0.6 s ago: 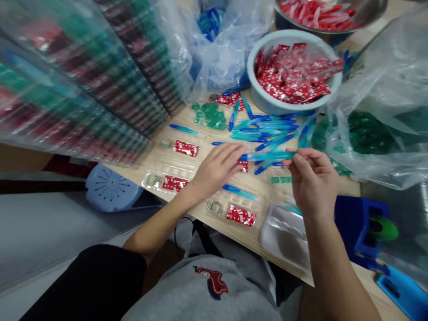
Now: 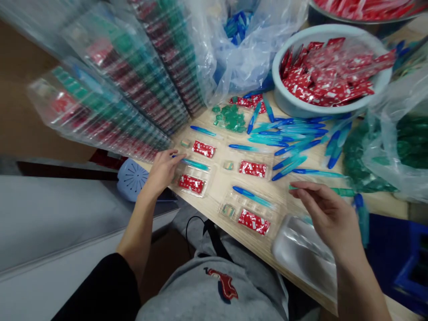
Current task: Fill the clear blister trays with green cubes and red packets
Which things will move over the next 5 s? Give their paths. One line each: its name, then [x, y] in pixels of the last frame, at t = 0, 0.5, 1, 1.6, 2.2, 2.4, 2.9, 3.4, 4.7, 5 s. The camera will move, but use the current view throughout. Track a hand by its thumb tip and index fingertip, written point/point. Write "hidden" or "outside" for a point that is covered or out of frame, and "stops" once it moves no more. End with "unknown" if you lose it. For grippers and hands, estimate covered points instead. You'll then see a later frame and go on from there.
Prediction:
clear blister insert with green cubes: [334, 191] [334, 191] [332, 199] [327, 209] [257, 205] [254, 206] [248, 209] [250, 204] stops
clear blister insert with green cubes: hidden hidden hidden hidden hidden hidden hidden hidden [284, 196] [290, 170]
left hand: [176, 161]/[184, 156] [219, 162]/[220, 154] [308, 200]/[312, 191] [321, 223]/[311, 213] [229, 198]/[231, 184] [230, 205]/[232, 189] [234, 204]/[241, 187] unknown
right hand: [296, 191]/[292, 186] [345, 263]/[331, 257] [381, 319]/[377, 302] [325, 252]/[322, 225] [279, 207]/[270, 196] [276, 205]/[269, 198] [304, 224]/[293, 210] unknown

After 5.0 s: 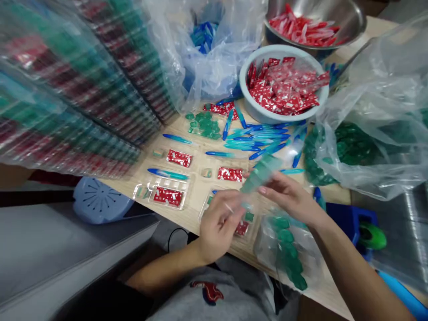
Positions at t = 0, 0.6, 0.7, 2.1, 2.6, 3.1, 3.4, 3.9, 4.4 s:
clear blister insert with green cubes: [259, 175] [223, 160] stops
clear blister insert with green cubes: [288, 248] [288, 248] [288, 248] [196, 188] [174, 160] [162, 180] [166, 179] [169, 181] [163, 184]
left hand: [242, 210]/[250, 201] [202, 169]/[204, 158] [202, 168]/[205, 158] [179, 172]/[202, 178] [154, 179]/[154, 161] [131, 181]/[137, 166] [134, 182]/[139, 171] [176, 185]/[161, 168] [172, 188]/[156, 164]
right hand: [258, 190]/[249, 174] [238, 156]/[235, 150] [245, 157]/[239, 150] [218, 194]/[210, 193] [197, 162]/[203, 155] [176, 200]/[177, 188] [215, 205]/[211, 185] [302, 251]/[303, 235] [316, 250]/[308, 244]

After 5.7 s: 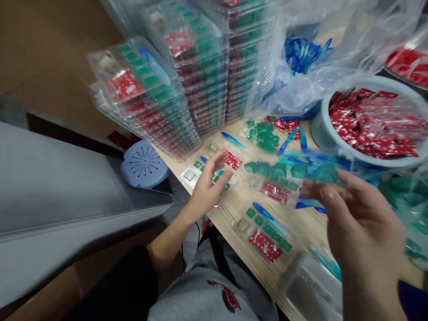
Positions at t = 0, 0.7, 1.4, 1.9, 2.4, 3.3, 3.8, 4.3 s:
blue and teal pen: [233, 140] [234, 140] [248, 137] [278, 169] stops
blue and teal pen: [207, 162] [207, 162] [207, 162] [206, 163] [212, 170] [316, 228] [321, 228] [308, 221]
clear blister insert with green cubes: [203, 168] [203, 168] [203, 168] [208, 171] [211, 177] [320, 254] [333, 263] [322, 249]
clear blister insert with green cubes: [288, 171] [233, 146] [246, 144] [278, 178] [281, 181] stops
clear blister tray with red packet: [229, 157] [228, 155] [243, 153] [276, 187] [282, 187] stops
clear blister tray with red packet: [201, 178] [201, 178] [201, 178] [206, 180] [208, 187] [325, 267] [338, 282] [324, 274]
clear blister tray with red packet: [263, 239] [263, 239] [263, 239] [263, 239] [263, 239] [277, 252] [275, 257] [261, 247]
left hand: [235, 177]/[233, 154] [210, 141]/[212, 137] [222, 137]/[224, 129] [235, 170]/[238, 161] [194, 166]/[193, 166] [276, 238]/[280, 200] [292, 249]/[289, 207] [289, 239]/[282, 215]
right hand: [315, 190]/[324, 171] [243, 167]/[252, 152] [261, 163]/[262, 161] [300, 190]/[303, 190] [222, 196]/[223, 191] [370, 289]/[362, 266] outside/[397, 282] outside/[359, 254]

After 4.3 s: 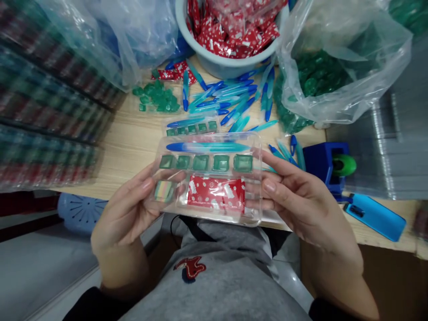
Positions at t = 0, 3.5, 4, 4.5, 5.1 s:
blue and teal pen: [208, 147] [416, 311] [409, 297] [408, 287] outside
clear blister insert with green cubes: [202, 163] [385, 305] [377, 290] [377, 284] outside
clear blister tray with red packet: [207, 183] outside [376, 305] [371, 295] outside
right hand: [258, 179]/[244, 146] outside outside/[415, 316] outside outside

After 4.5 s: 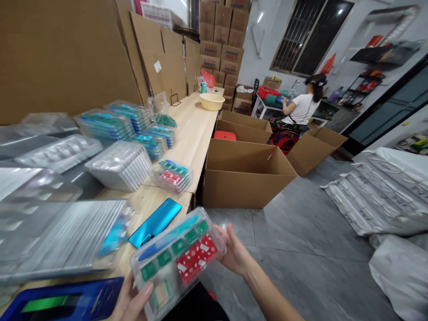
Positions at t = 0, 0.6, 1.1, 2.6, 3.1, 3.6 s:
blue and teal pen: [170, 237] [208, 193] hidden hidden hidden hidden
clear blister insert with green cubes: [177, 250] [214, 199] [218, 164] [173, 166] stops
clear blister tray with red packet: [181, 261] [217, 205] [221, 169] [179, 169] stops
stack of filled blister trays: [173, 175] [173, 175] [172, 171] [152, 168] stops
left hand: [157, 267]/[144, 258] [209, 218]/[185, 214] [192, 182]/[185, 167] [107, 208]/[153, 199] outside/[29, 316] outside
right hand: [226, 225]/[205, 228] [219, 210]/[212, 209] [223, 172]/[221, 170] [134, 211]/[135, 183] unknown

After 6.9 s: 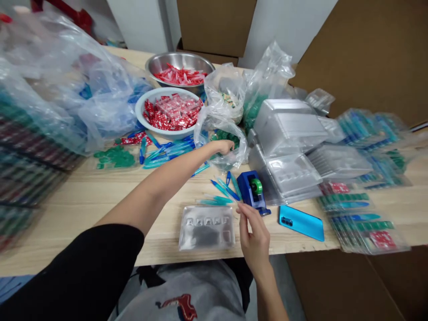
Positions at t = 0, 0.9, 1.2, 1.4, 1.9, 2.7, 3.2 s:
handful of green cubes: [229, 143] [211, 207] [203, 211] [206, 213] [209, 217] [207, 220] [211, 224]
single green cube: hidden hidden [198, 197] [194, 197] [198, 212] [193, 212] [197, 223]
left hand: [241, 143]/[237, 141] [222, 222]/[219, 193] [194, 199]/[199, 189] [190, 201]/[195, 188] [199, 217]/[205, 203] [195, 217]/[189, 216] [196, 228]/[191, 226]
right hand: [243, 216]/[236, 206] [215, 185]/[203, 187] [212, 193]/[200, 193] [213, 200]/[201, 195] [204, 211]/[204, 208] [196, 214]/[197, 215] [203, 217]/[205, 223]

